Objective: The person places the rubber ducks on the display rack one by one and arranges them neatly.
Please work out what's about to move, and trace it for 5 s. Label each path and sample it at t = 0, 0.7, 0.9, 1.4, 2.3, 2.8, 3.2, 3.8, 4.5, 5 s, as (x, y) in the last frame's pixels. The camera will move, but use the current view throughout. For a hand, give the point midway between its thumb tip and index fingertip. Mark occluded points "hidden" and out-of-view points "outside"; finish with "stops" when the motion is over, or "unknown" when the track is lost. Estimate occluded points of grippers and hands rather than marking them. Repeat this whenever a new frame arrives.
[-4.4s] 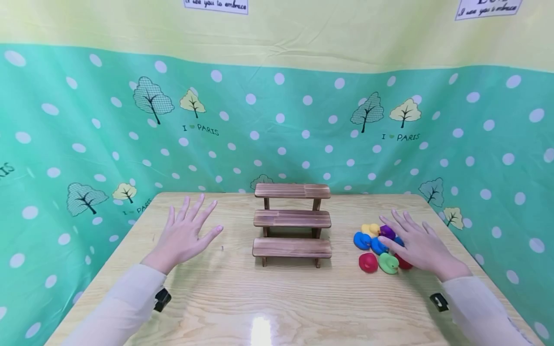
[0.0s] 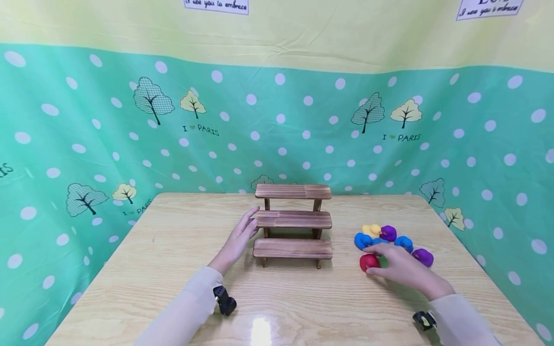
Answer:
red rubber duck: (369, 262) (369, 262) (369, 262) (368, 260) (356, 241) (337, 231) (324, 228) (300, 211) (283, 193) (275, 187)
right hand: (363, 263) (362, 266) (362, 266) (360, 263) (350, 245) (331, 235) (316, 232) (292, 214) (277, 194) (269, 187)

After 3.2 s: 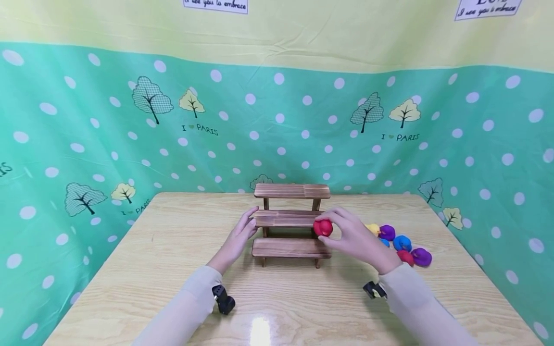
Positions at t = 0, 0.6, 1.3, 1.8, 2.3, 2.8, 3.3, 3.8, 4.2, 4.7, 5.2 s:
red rubber duck: (323, 228) (299, 211) (282, 192) (275, 186) (272, 185) stops
right hand: (315, 231) (291, 213) (276, 194) (268, 187) (266, 185) (263, 187) (263, 185) (263, 185) (264, 184) (268, 185) (274, 187)

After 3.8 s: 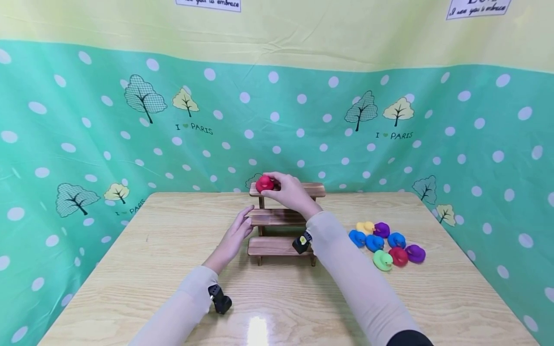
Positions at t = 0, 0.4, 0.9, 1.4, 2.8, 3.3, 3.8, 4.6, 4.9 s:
right hand: (258, 183) (259, 183) (263, 184) (269, 186) (312, 208) (335, 221) (358, 238) (376, 258) (376, 261)

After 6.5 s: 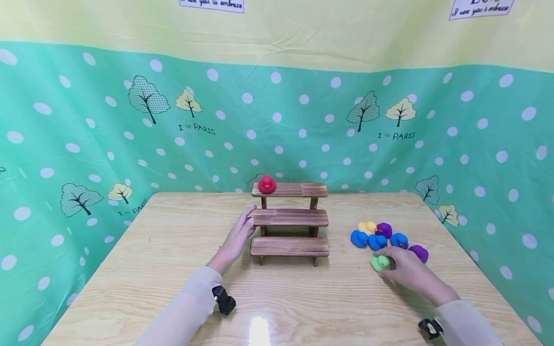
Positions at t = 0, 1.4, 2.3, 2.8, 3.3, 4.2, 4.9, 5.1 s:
green rubber duck: (380, 262) (369, 241) (344, 216) (331, 205) (319, 197) (300, 188) (294, 184) (294, 184)
right hand: (374, 267) (364, 243) (338, 217) (325, 207) (314, 197) (296, 189) (289, 183) (290, 183)

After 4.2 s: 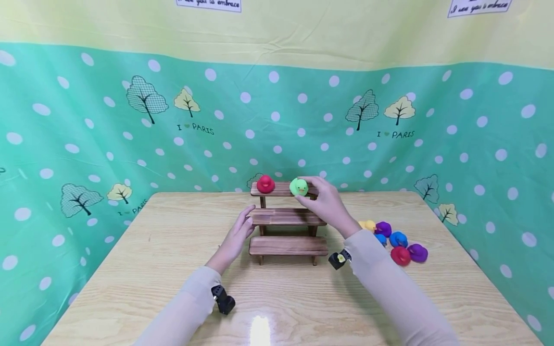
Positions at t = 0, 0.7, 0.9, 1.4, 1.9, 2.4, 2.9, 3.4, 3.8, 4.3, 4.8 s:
right hand: (295, 189) (288, 183) (288, 183) (286, 183) (285, 183) (284, 184) (284, 183) (284, 183) (289, 183) (298, 188) (310, 195)

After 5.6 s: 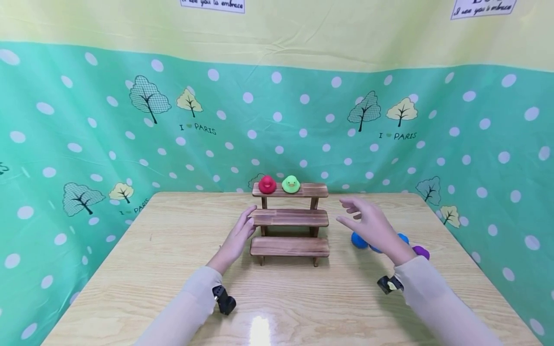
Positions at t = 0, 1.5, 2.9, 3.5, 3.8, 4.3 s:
blue rubber duck: (359, 240) (359, 240) (356, 240) (356, 239) (356, 234) (355, 225)
right hand: (336, 209) (355, 233) (353, 243) (352, 241) (352, 235) (351, 225)

